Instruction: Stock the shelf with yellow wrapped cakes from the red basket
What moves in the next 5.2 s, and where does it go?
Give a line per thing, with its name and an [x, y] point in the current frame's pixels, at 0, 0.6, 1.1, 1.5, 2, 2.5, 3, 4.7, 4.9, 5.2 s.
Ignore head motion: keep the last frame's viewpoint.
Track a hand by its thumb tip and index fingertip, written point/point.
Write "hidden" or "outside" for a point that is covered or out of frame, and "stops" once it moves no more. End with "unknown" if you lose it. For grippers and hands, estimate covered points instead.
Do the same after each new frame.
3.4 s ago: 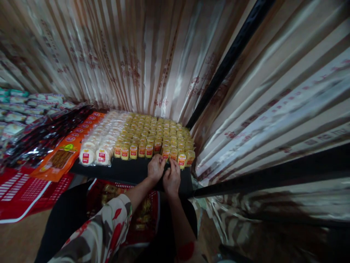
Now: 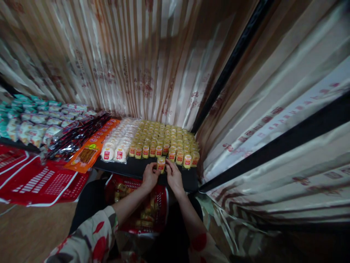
yellow wrapped cake: [161, 164] [166, 155] [164, 153] stops
left hand: [159, 170]/[158, 166] [164, 160]/[163, 157] [162, 157]/[161, 154] [163, 158]/[163, 155] [164, 156]/[164, 156] [165, 156]/[166, 155] [163, 166]/[167, 163] unknown
right hand: [167, 166]/[164, 160] [170, 162]/[168, 156] [169, 163]/[166, 156] [173, 163]/[171, 156] [173, 163]/[170, 157] [173, 163]/[170, 156] [170, 162]/[167, 156] [147, 200]/[144, 198] [145, 199]/[144, 194] [148, 196]/[150, 185]

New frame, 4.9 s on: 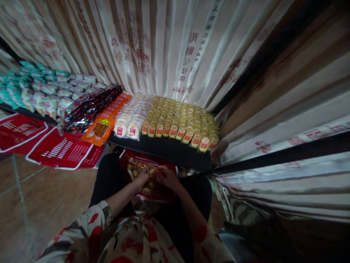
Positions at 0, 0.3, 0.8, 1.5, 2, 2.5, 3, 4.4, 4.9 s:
yellow wrapped cake: [152, 170] [159, 168] [176, 159] [189, 150] [197, 142] stops
left hand: [157, 175]/[154, 168] [156, 172]/[150, 165] [177, 166]/[168, 165] [185, 154]/[186, 151] [191, 148]/[192, 145] [193, 147]/[193, 144] [194, 146]/[195, 145] unknown
right hand: [158, 174]/[157, 170] [163, 173]/[165, 163] [177, 163]/[180, 155] [195, 156]/[199, 148] [199, 155]/[197, 146] [198, 155]/[198, 145] [195, 154]/[198, 145] [157, 174]/[154, 174] [156, 173]/[153, 174]

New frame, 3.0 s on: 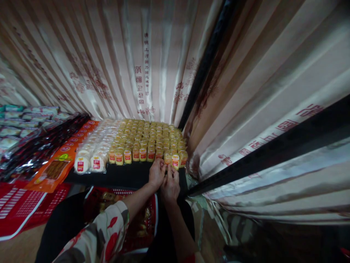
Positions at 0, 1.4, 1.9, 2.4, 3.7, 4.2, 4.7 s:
yellow wrapped cake: hidden hidden hidden [130, 207] [158, 159] [158, 160] [160, 160]
right hand: [166, 176]/[168, 164] [133, 208]/[130, 209] [133, 206]/[130, 208] [133, 211]/[130, 205] [160, 176]/[158, 164] [166, 175]/[165, 164] [165, 173]/[168, 162]

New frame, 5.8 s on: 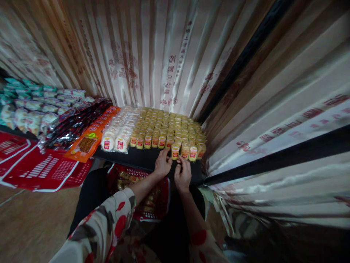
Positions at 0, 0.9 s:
right hand: [180, 166]/[178, 157] [180, 164]/[184, 153]

